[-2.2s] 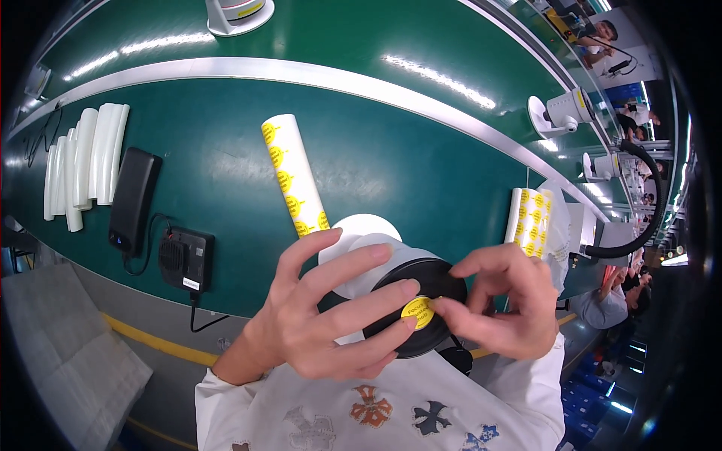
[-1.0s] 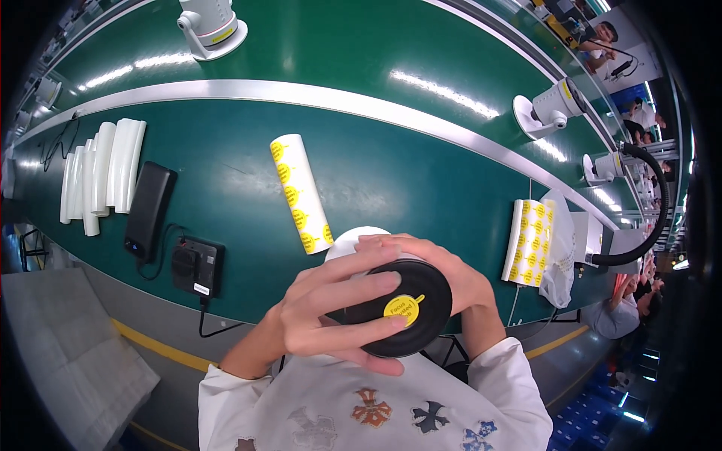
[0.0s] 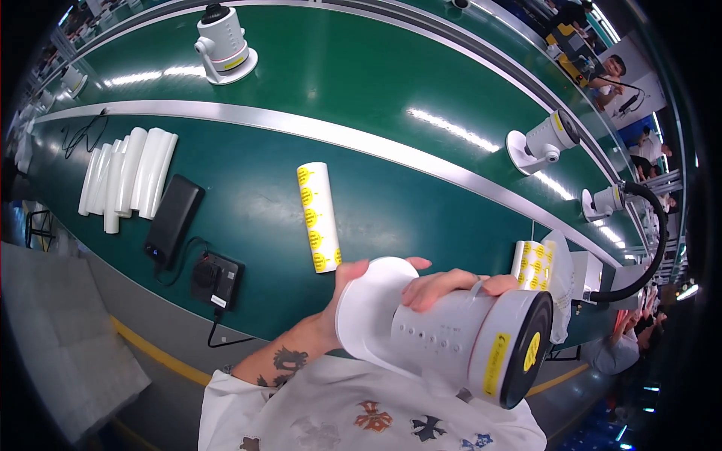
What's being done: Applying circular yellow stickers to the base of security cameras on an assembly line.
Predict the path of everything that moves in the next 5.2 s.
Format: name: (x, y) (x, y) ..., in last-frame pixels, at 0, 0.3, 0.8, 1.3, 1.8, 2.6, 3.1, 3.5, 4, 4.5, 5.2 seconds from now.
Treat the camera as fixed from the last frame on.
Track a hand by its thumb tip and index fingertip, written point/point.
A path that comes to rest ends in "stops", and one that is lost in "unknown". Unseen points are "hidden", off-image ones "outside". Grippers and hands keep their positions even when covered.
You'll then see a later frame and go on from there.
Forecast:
white security camera with black cap: (446, 336) (405, 304) (425, 277) (436, 262) (452, 82) (411, 60) stops
white security camera with black cap: (544, 142) (544, 142) (544, 142) (544, 142) (544, 142) (517, 148) (394, 308) (415, 309) stops
rolled sheet of yellow stickers: (319, 216) (319, 216) (319, 216) (319, 216) (324, 217) (329, 204) (397, 190) (434, 176) (431, 179) (425, 180) (335, 226)
round yellow sticker: (531, 352) (427, 305) hidden hidden hidden hidden hidden hidden hidden hidden hidden
round yellow sticker: hidden hidden hidden hidden hidden (344, 252) (412, 250) (466, 241) (458, 239) (449, 236) (430, 340)
left hand: (366, 254)/(427, 265) (364, 230)/(407, 246) (388, 233)/(398, 219) (354, 206)/(392, 193) (333, 195)/(289, 154) (324, 175)/(337, 158) (389, 153)/(421, 143) (444, 165)/(461, 147) (456, 181)/(462, 153) (451, 175)/(453, 150) (341, 201)/(306, 173)
right hand: (458, 398)/(487, 284) (434, 357)/(439, 273) (428, 312)/(449, 245) (470, 301)/(470, 228) (426, 64)/(451, 52) (504, 183)/(512, 179) (410, 336)/(421, 311) (460, 253)/(473, 227) (456, 241)/(470, 228) (457, 238)/(467, 233) (444, 345)/(455, 337)

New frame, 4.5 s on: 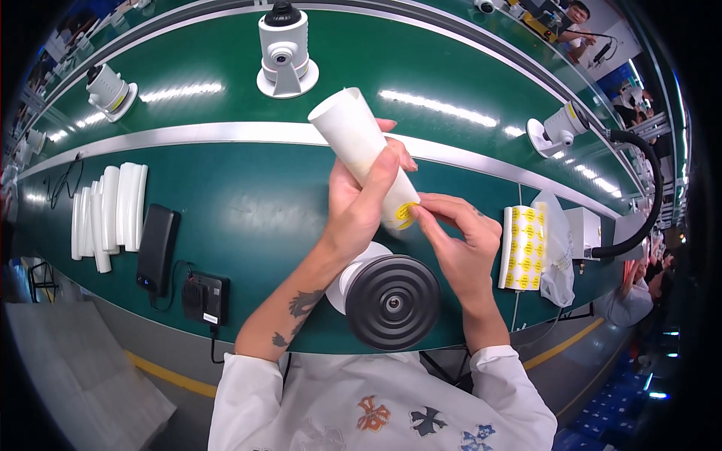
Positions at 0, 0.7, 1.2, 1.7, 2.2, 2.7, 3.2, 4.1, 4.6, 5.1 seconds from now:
white security camera with black cap: (381, 293) (381, 293) (381, 293) (381, 293) (378, 295) (383, 294) (379, 291) (377, 294) (421, 295) (385, 289)
rolled sheet of yellow stickers: (364, 160) (298, 224) (304, 220) stops
round yellow sticker: (406, 212) (394, 323) (401, 307) (399, 307) (400, 311) (402, 311) (395, 314) (400, 313) (528, 296) (384, 281)
left hand: (385, 148)/(388, 123) (297, 199)/(260, 179) (325, 295)/(330, 275) (347, 318)/(367, 315) (378, 349)/(388, 325) (393, 350)/(404, 324) (393, 360)/(403, 320) (385, 359)/(389, 309) (322, 274)/(377, 230) (343, 249)/(370, 227)
right hand: (416, 213)/(425, 205) (409, 326)/(420, 317) (417, 302)/(433, 297) (421, 310)/(436, 306) (421, 309)/(437, 306) (424, 279)/(421, 252) (417, 281)/(411, 254) (406, 330)/(378, 244) (457, 338)/(470, 214) (414, 341)/(414, 269)

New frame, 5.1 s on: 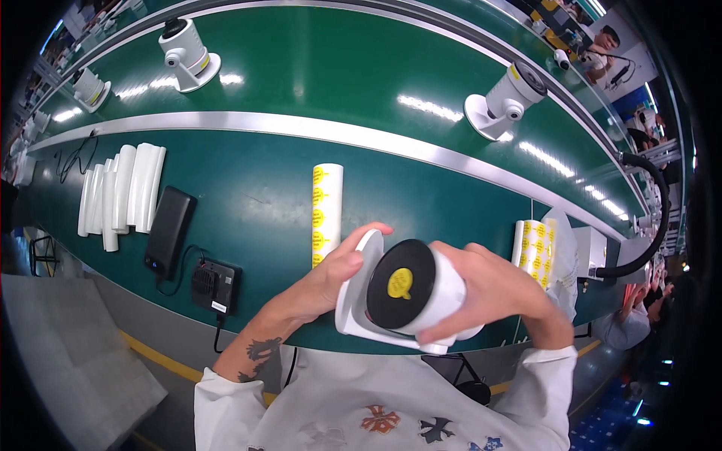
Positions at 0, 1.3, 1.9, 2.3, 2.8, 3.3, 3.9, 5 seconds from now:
white security camera with black cap: (406, 291) (319, 53) stops
white security camera with black cap: (505, 101) (505, 101) (487, 130) (377, 314) (382, 299) stops
rolled sheet of yellow stickers: (327, 216) (311, 208) (326, 203) (348, 188) (382, 191) (382, 201) (354, 216) (322, 229)
round yellow sticker: hidden hidden hidden hidden (368, 173) (389, 193) (445, 243) (402, 319)
left hand: (365, 248)/(390, 228) (321, 192)/(300, 165) (308, 184)/(334, 166) (329, 169)/(352, 146) (404, 210)/(388, 146) (390, 204)/(387, 168) (365, 180)/(353, 177) (352, 315)/(355, 284)
right hand: (425, 343)/(430, 273) (436, 39)/(478, 34) (470, 174)/(481, 167) (405, 322)/(412, 299) (455, 232)/(455, 210) (401, 198)/(408, 177) (448, 258)/(463, 251) (416, 313)/(429, 307)

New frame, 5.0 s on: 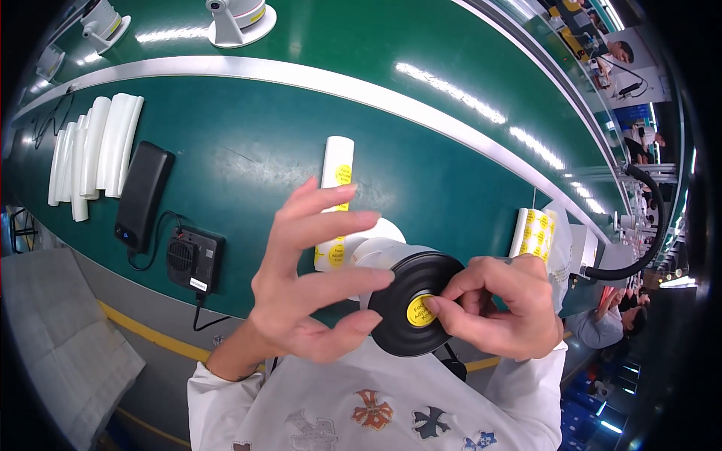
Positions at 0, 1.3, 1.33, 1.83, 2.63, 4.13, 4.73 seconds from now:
white security camera with black cap: (400, 291) (400, 288) (401, 288) (398, 288) (406, 269) (420, 233) (470, 57)
round yellow sticker: (422, 310) (420, 307) (421, 307) (418, 309) (435, 278) hidden hidden
left hand: (371, 308)/(381, 274) (400, 350)/(419, 326) (402, 350)/(422, 326) (405, 348)/(409, 306) (398, 328)/(396, 197) (403, 208)/(391, 172) (491, 418)/(505, 387)
right hand: (439, 304)/(453, 298) (445, 280)/(461, 247) (447, 271)/(463, 234) (433, 275)/(438, 243) (415, 335)/(430, 211) (451, 259)/(454, 186) (487, 42)/(501, 24)

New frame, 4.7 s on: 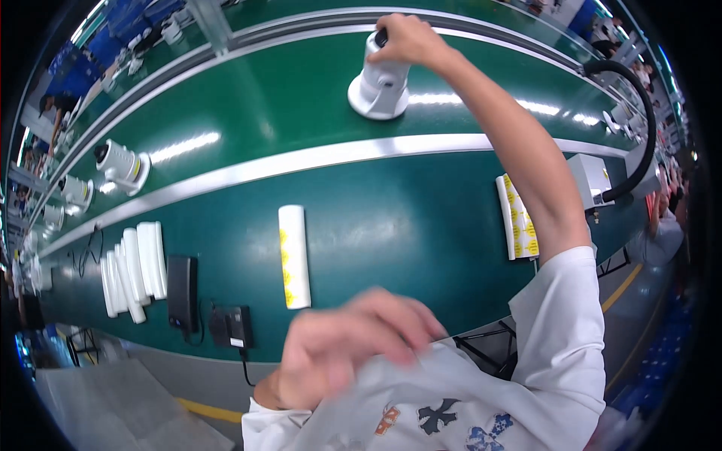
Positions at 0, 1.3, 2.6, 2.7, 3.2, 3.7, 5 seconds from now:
white security camera with black cap: (381, 77) (211, 69) stops
rolled sheet of yellow stickers: (294, 256) (308, 220) (351, 197) (354, 197) (359, 200) (350, 176) (351, 171)
left hand: (333, 377)/(408, 363) (308, 180)/(308, 164) (350, 175)/(365, 174) (352, 175)/(364, 173) (350, 173)/(370, 171) (329, 160)/(361, 152) (338, 160)/(363, 150)
right hand: (375, 60)/(381, 33) (335, 200)/(335, 175) (362, 161)/(350, 163) (363, 162)/(351, 163) (376, 169)/(368, 157) (355, 199)/(365, 156) (359, 188)/(363, 162)

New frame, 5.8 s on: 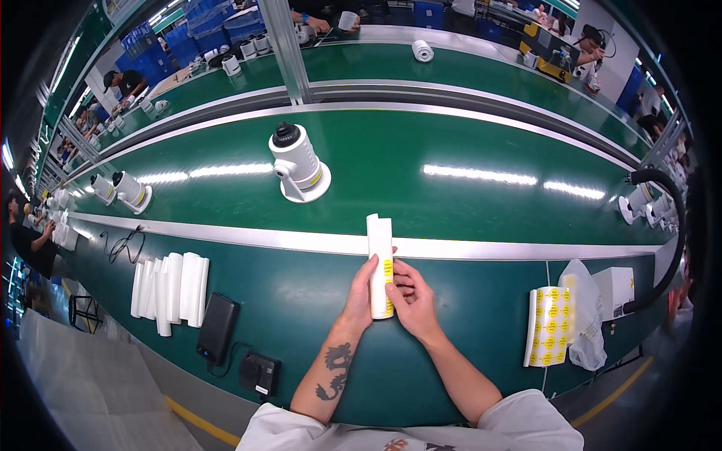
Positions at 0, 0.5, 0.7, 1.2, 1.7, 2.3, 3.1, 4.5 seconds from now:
rolled sheet of yellow stickers: (381, 266) (379, 267) (378, 267) (379, 266) (373, 267) (392, 253) (391, 255) (394, 243)
left hand: (373, 256)/(396, 250) (373, 257)/(396, 251) (374, 257)/(396, 250) (371, 257)/(394, 251) (371, 259)/(396, 266) (389, 258)/(391, 244) (379, 253)/(390, 243) (384, 243)/(392, 231)
right hand: (387, 288)/(394, 263) (386, 287)/(393, 263) (386, 287)/(394, 264) (385, 287)/(392, 264) (386, 289)/(399, 261) (410, 278)/(415, 260) (427, 271)/(423, 260) (404, 260)/(408, 247)

